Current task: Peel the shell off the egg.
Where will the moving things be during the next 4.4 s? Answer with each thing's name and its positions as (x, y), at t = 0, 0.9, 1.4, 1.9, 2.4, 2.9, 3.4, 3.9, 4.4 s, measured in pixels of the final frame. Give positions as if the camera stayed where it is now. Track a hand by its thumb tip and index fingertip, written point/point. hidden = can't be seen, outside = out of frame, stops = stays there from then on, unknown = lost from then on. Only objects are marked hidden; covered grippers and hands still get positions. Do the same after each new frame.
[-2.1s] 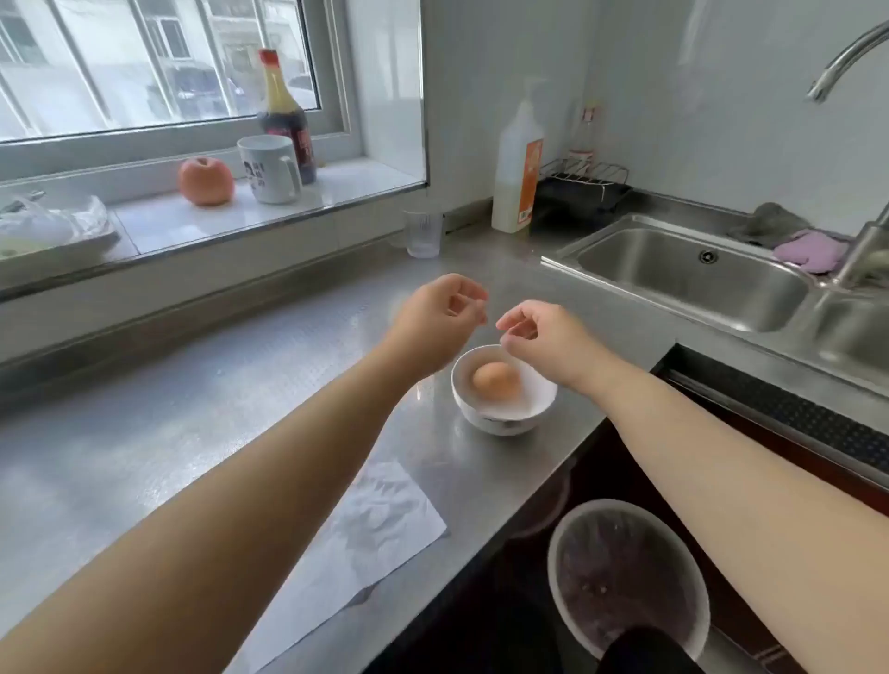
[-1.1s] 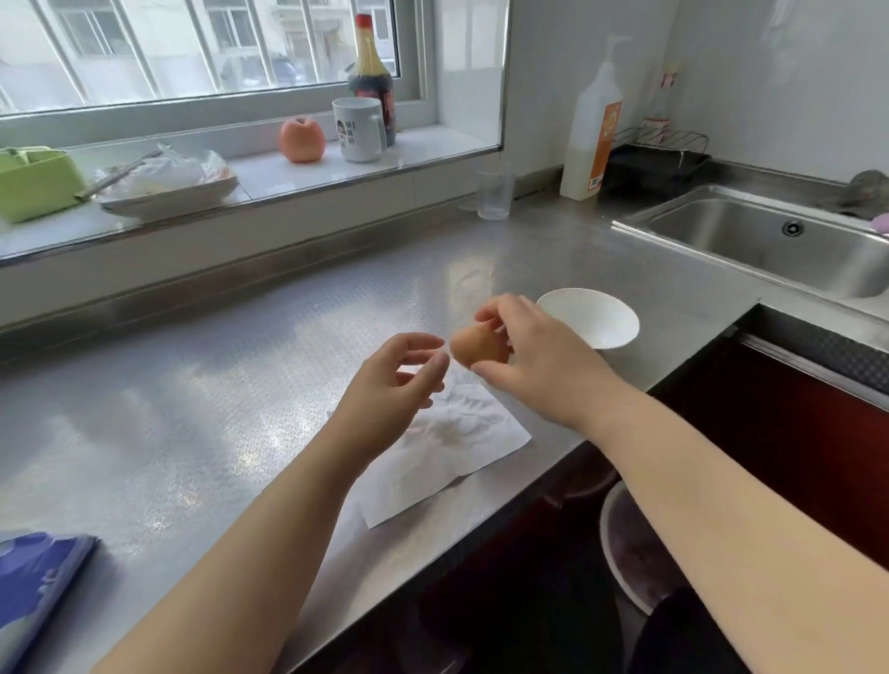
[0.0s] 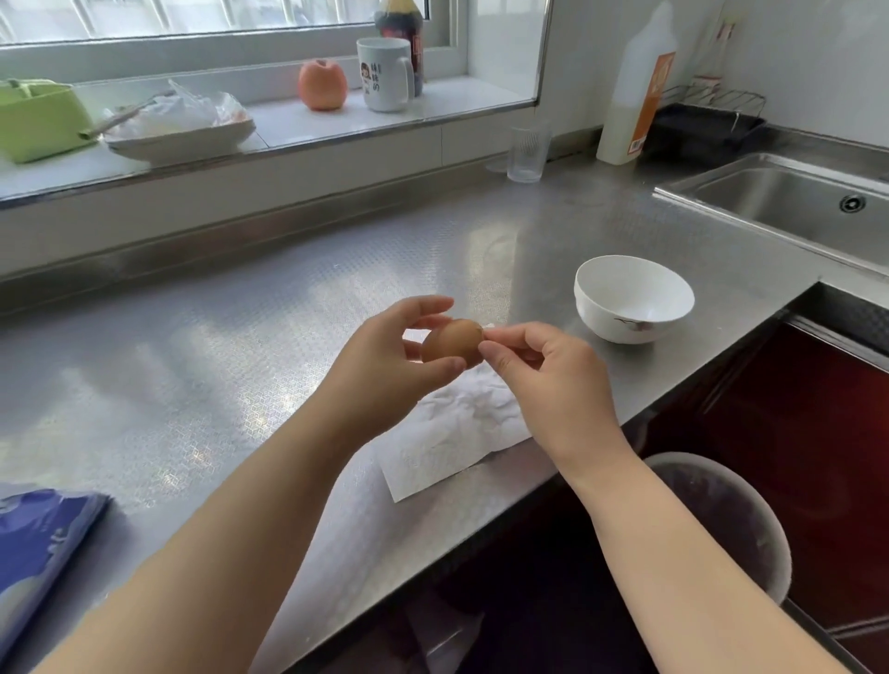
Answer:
brown boiled egg: (454, 343) (424, 346) (427, 343) (425, 345) (426, 344) (423, 337) (424, 340) (425, 337) (430, 333)
left hand: (463, 361)/(455, 297) (436, 351)/(425, 318) (438, 351)/(431, 317) (439, 350)/(433, 313) (433, 347)/(428, 315) (425, 340)/(421, 307) (434, 347)/(428, 313) (430, 339)/(421, 311) (439, 344)/(429, 304)
right hand: (482, 343)/(479, 334) (463, 361)/(460, 362) (457, 332)/(453, 324) (459, 331)/(461, 336) (463, 327)/(467, 330) (463, 362)/(468, 365) (444, 323)/(446, 326) (465, 325)/(465, 332) (478, 342)/(464, 340)

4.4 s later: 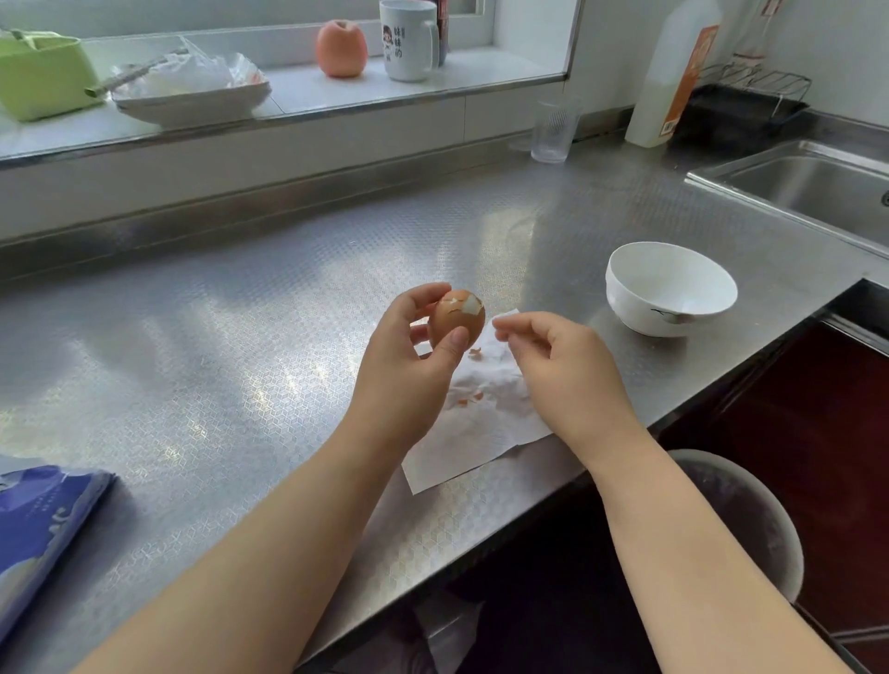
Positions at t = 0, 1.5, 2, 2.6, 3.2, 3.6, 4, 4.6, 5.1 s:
brown boiled egg: (457, 317) (455, 318) (475, 332) (450, 318) (470, 325) (467, 323) (442, 312) (465, 325) (474, 327)
left hand: (465, 329)/(455, 286) (439, 319)/(446, 298) (458, 334)/(472, 307) (438, 315)/(443, 289) (469, 324)/(467, 297) (487, 346)/(468, 296) (456, 322)/(440, 286) (465, 342)/(467, 303) (465, 337)/(473, 302)
right hand: (506, 328)/(490, 325) (506, 353)/(486, 350) (492, 306)/(489, 304) (494, 321)/(492, 324) (488, 298)/(490, 313) (495, 306)/(494, 327) (488, 336)/(498, 346) (471, 304)/(480, 308) (495, 303)/(492, 302)

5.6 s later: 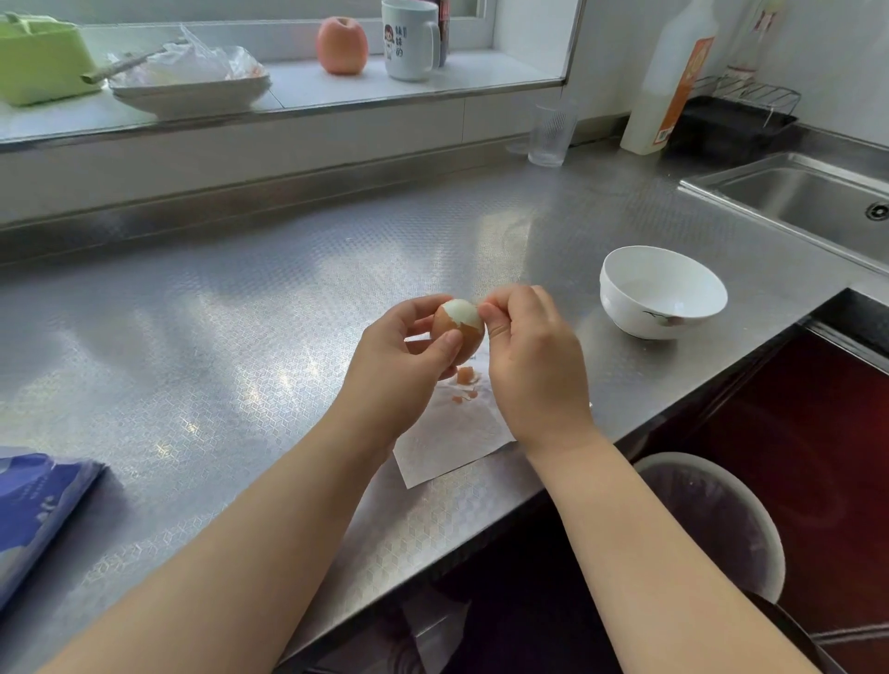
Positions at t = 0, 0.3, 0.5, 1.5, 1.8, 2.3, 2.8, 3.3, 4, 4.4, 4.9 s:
brown boiled egg: (458, 328) (443, 323) (443, 319) (465, 322) (465, 324) (437, 307) (439, 301) (464, 312) (463, 316) (459, 319) (440, 301)
left hand: (454, 334)/(458, 300) (439, 324)/(442, 293) (435, 326)/(429, 293) (481, 353)/(471, 298) (482, 347)/(467, 296) (459, 316)/(436, 280) (456, 312)/(437, 275) (484, 329)/(463, 289) (481, 334)/(460, 294) (478, 335)/(459, 299) (459, 317)/(435, 282)
right hand: (491, 306)/(491, 312) (489, 318)/(492, 324) (473, 347)/(481, 348) (483, 298)/(478, 297) (493, 294)/(497, 308) (488, 322)/(488, 330) (493, 330)/(483, 339) (478, 297)/(482, 291) (493, 296)/(491, 307) (490, 300)/(494, 310) (477, 364)/(477, 373)

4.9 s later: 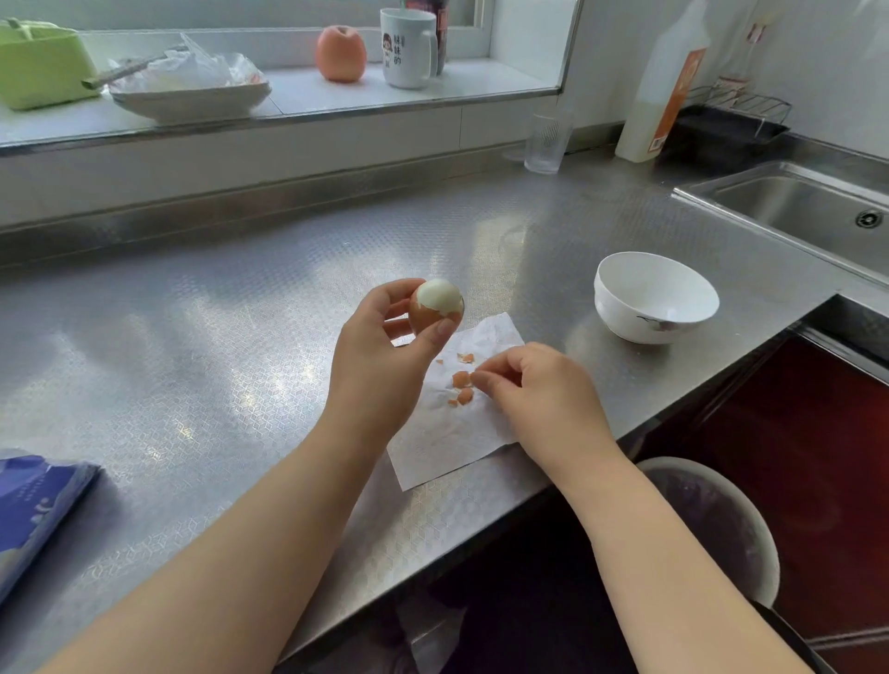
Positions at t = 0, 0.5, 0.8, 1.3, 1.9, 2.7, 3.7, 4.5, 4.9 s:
brown boiled egg: (436, 306) (450, 310) (458, 314) (461, 319) (440, 313) (455, 317) (439, 312) (465, 319) (459, 324)
left hand: (455, 321)/(431, 286) (467, 324)/(446, 288) (477, 330)/(458, 290) (478, 338)/(458, 300) (443, 323)/(437, 293) (464, 333)/(453, 296) (428, 321)/(434, 298) (477, 336)/(461, 301) (473, 342)/(456, 298)
right hand: (473, 368)/(473, 377) (508, 321)/(497, 325) (474, 307)/(479, 300) (492, 299)/(487, 309) (481, 355)/(489, 360) (481, 314)/(477, 327) (471, 355)/(471, 359) (494, 299)/(485, 300) (496, 309)/(492, 315)

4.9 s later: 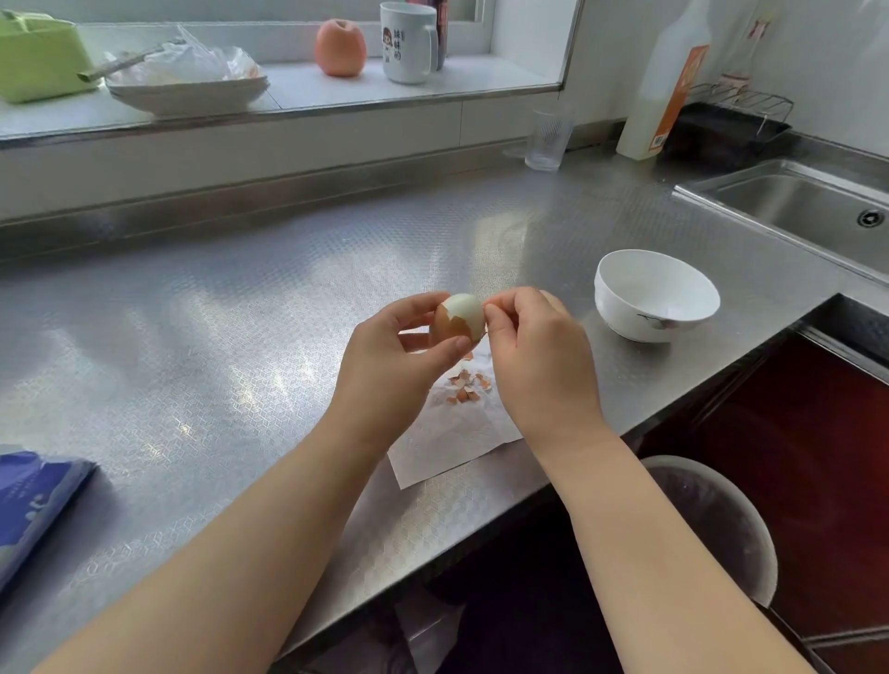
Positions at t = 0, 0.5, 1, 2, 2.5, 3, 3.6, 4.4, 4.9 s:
brown boiled egg: (458, 321) (441, 301) (465, 309) (450, 308) (447, 305) (453, 309) (456, 316) (437, 304) (446, 308)
left hand: (472, 340)/(455, 295) (434, 311)/(428, 283) (449, 319)/(461, 290) (466, 323)/(447, 290) (464, 322)/(439, 288) (477, 328)/(443, 293) (474, 334)/(449, 300) (461, 314)/(430, 288) (471, 324)/(440, 295)
right hand: (496, 306)/(491, 312) (491, 338)/(480, 323) (491, 289)/(483, 286) (510, 286)/(500, 294) (488, 299)/(473, 302) (488, 297)/(478, 314) (494, 302)/(492, 316) (489, 328)/(494, 329) (466, 303)/(469, 301)

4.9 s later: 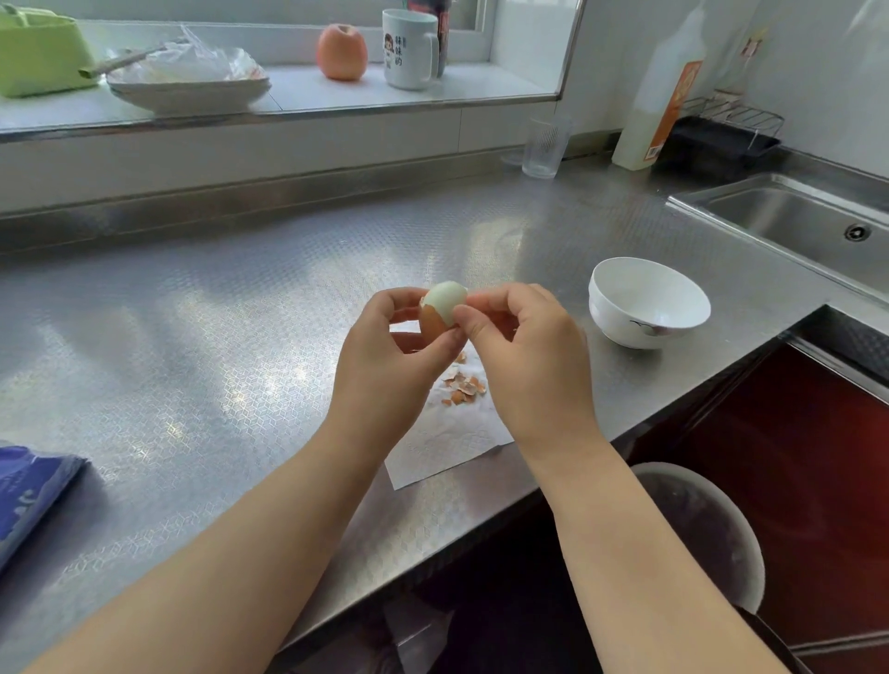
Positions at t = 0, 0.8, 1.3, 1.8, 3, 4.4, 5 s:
brown boiled egg: (443, 310) (459, 312) (461, 312) (460, 310) (457, 318) (449, 307) (456, 313)
left hand: (467, 326)/(437, 297) (460, 335)/(454, 300) (467, 331)/(457, 302) (466, 331)/(455, 297) (469, 339)/(450, 308) (451, 318)/(459, 301) (451, 318)/(461, 305)
right hand: (463, 305)/(465, 304) (498, 303)/(481, 285) (490, 290)/(480, 287) (487, 291)/(479, 295) (495, 303)/(484, 295) (469, 308)/(472, 299) (488, 296)/(488, 304)

